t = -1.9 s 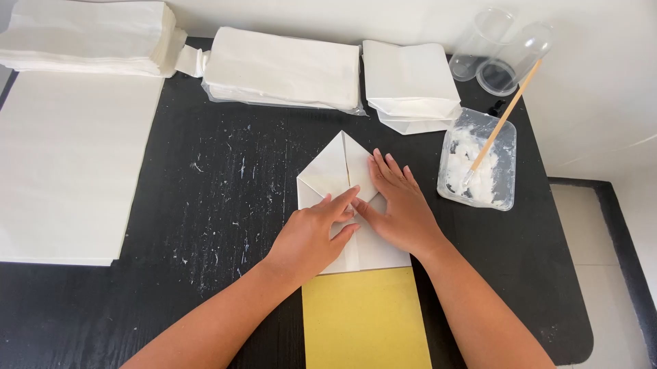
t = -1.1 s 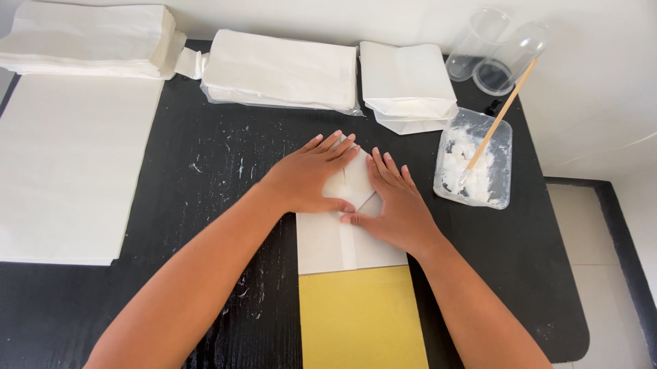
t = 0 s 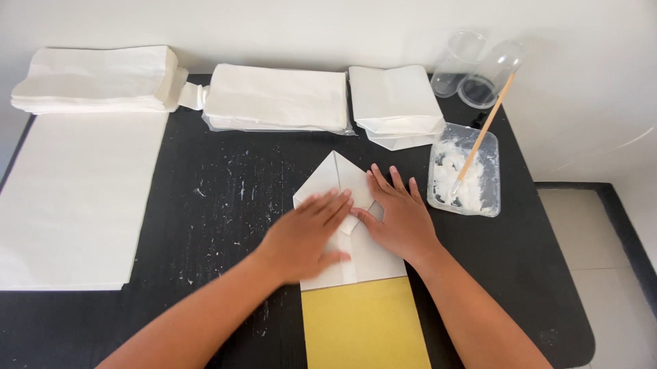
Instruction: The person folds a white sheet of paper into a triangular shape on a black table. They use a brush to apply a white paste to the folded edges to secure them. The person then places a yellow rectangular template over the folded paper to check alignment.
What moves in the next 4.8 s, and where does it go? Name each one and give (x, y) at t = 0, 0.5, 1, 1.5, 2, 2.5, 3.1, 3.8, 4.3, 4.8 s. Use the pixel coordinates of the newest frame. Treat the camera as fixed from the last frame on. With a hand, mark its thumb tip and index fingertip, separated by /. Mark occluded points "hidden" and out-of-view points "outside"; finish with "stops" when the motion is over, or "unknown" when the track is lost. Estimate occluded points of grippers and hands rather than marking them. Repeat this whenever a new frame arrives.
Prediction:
folded white paper bag: (347, 225) (348, 226) (346, 225) (343, 224) (338, 232) (334, 237) (335, 248) (342, 269) stops
yellow rectangular template: (363, 328) (363, 328) (363, 328) (363, 328) (363, 328) (363, 328) (359, 345) (352, 359) (352, 359) (346, 359)
left hand: (354, 259)/(352, 206) (355, 196)/(355, 158) (357, 269)/(363, 224) (323, 228)/(330, 200) (320, 229)/(326, 216) (321, 237)/(326, 228) (324, 243)/(330, 230) (334, 254)/(333, 244) (332, 247)/(328, 237) (329, 242)/(313, 207)
right hand: (352, 210)/(367, 176) (346, 220)/(368, 176) (370, 198)/(368, 176) (366, 215)/(357, 180) (346, 236)/(334, 219) (331, 246)/(325, 231) (340, 240)/(339, 244) (341, 235)/(340, 230) (362, 211)/(362, 206) (343, 232)/(364, 224)

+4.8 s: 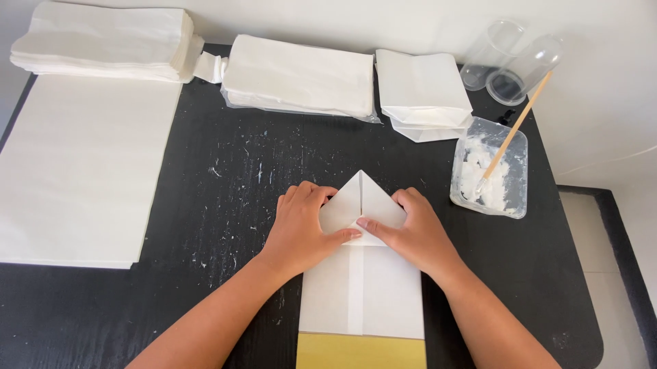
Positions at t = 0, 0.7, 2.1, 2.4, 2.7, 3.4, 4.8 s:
folded white paper bag: (361, 258) (361, 247) (340, 236) (329, 240) (328, 245) (338, 241) (351, 235)
yellow rectangular template: (361, 353) (366, 349) outside outside outside (365, 366) (359, 345)
left hand: (352, 234)/(335, 196) (357, 220)/(342, 215) (327, 226)/(323, 200) (323, 204)/(314, 188) (341, 188)/(331, 183) (343, 177)/(341, 165) (357, 202)/(360, 183)
right hand: (366, 225)/(386, 217) (357, 225)/(376, 200) (336, 201)/(362, 190) (322, 204)/(345, 189) (322, 212)/(345, 196) (334, 207)/(354, 194) (347, 197)/(365, 189)

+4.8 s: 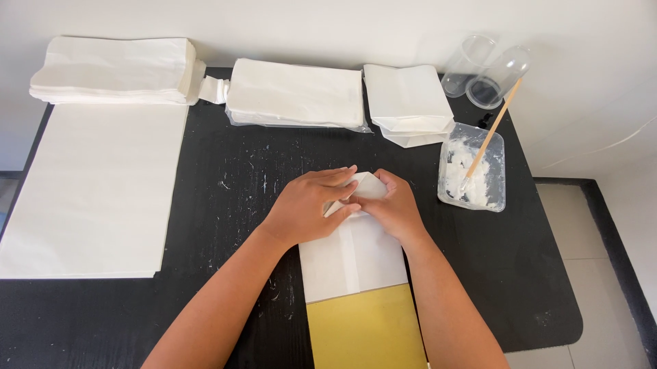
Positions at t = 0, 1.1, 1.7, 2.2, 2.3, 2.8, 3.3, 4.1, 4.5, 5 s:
folded white paper bag: (351, 236) (348, 235) (347, 233) (347, 234) (346, 234) (345, 229) (349, 222) stops
yellow rectangular template: (364, 332) (359, 331) (358, 329) (356, 330) (356, 330) (351, 326) (349, 321) (347, 302) (348, 300) (350, 297)
wooden glue brush: (492, 131) (492, 131) (492, 131) (492, 131) (492, 131) (492, 131) (492, 131) (496, 134) (581, 135) (587, 144)
left hand: (355, 206)/(356, 189) (345, 202)/(341, 171) (325, 173)/(330, 185) (342, 200)/(337, 191) (336, 192)/(336, 189) (326, 170)/(323, 160) (344, 219)/(337, 191) (346, 216)/(341, 190) stops
right hand: (346, 202)/(362, 193) (353, 189)/(367, 194) (351, 188)/(366, 192) (351, 186)/(365, 194) (350, 189)/(365, 194) (354, 185)/(366, 190) (368, 177)/(382, 167) (484, 134)/(498, 129) (556, 141)/(562, 136) (562, 150)/(565, 145)

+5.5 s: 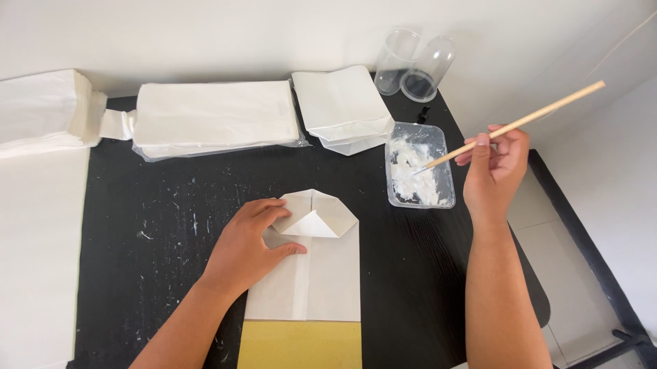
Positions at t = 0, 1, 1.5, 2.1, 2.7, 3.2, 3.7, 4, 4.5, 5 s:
yellow rectangular template: (302, 345) (308, 347) (320, 344) (332, 342) (337, 341) (340, 337) (341, 338) (341, 338) (338, 342) (338, 344)
wooden glue brush: (506, 129) (453, 149) (399, 175) (381, 186) (381, 187) (389, 188) (385, 191) (396, 194) (404, 193) (404, 194)
left hand: (300, 249)/(288, 216) (314, 247)/(316, 231) (348, 290)/(331, 239) (350, 291)/(332, 242) (351, 292)/(332, 243) (352, 291)/(335, 242) (351, 292)/(335, 246) (352, 293)/(335, 245) (350, 292)/(343, 248) (351, 294)/(343, 249)
right hand: (487, 135)/(492, 131) (449, 144)/(454, 134) (381, 177)/(387, 169) (356, 193)/(363, 184) (356, 196)/(362, 187) (366, 197)/(370, 190) (362, 199)/(367, 196) (364, 198)/(368, 192) (372, 196)/(376, 187) (369, 202)/(373, 188)

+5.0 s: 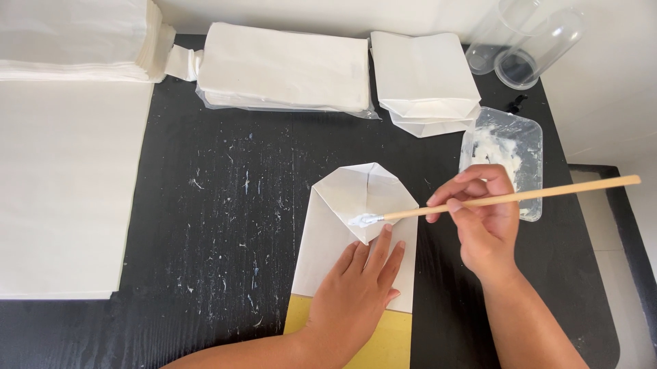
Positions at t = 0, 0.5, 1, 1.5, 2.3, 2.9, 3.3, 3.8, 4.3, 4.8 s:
yellow rectangular template: (376, 341) (375, 341) (374, 341) (345, 345) (392, 333) stops
wooden glue brush: (495, 200) (494, 200) (510, 197) (522, 175) (505, 169) (491, 170) (505, 170) (526, 169) (509, 179) (508, 185)
left hand: (397, 292)/(400, 244) (398, 292)/(399, 245) (397, 292)/(401, 248) (370, 291)/(371, 275) (359, 232)/(359, 185) (351, 222)/(360, 201) (352, 220)/(360, 201) (352, 222)/(362, 203) (353, 219)/(359, 204) (349, 219)/(350, 192)
right hand: (449, 199)/(458, 185) (453, 201)/(458, 187) (473, 199)/(476, 182) (510, 161)/(514, 156) (479, 167)/(486, 165) (464, 170)/(472, 172) (478, 168)/(488, 169) (480, 168)/(495, 169) (474, 178)/(484, 174) (476, 178)/(488, 176)

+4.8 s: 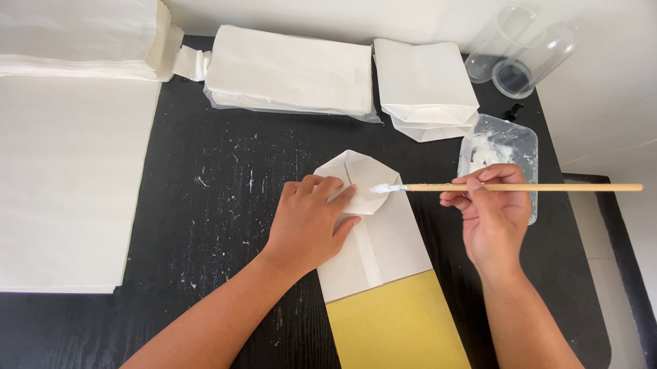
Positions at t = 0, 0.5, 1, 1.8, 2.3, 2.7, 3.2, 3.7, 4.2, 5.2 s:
wooden glue brush: (506, 188) (483, 243) (474, 241) (486, 237) (484, 236) (492, 232) (497, 235) (558, 260) (586, 133) (539, 138)
left hand: (351, 218)/(353, 193) (352, 220)/(362, 210) (351, 218)/(362, 210) (353, 220)/(360, 211) (352, 220)/(362, 210) (349, 224)/(359, 210) (350, 224)/(360, 209) (353, 221)/(362, 210) (355, 224)/(365, 208) (354, 225)/(361, 212)
right hand: (475, 180)/(487, 178) (470, 235)/(476, 237) (462, 235)/(468, 236) (472, 229)/(479, 231) (477, 225)/(471, 222) (475, 215)/(470, 224) (481, 219)/(473, 228) (541, 241)/(535, 239) (563, 129)/(603, 114) (385, 218)/(361, 186)

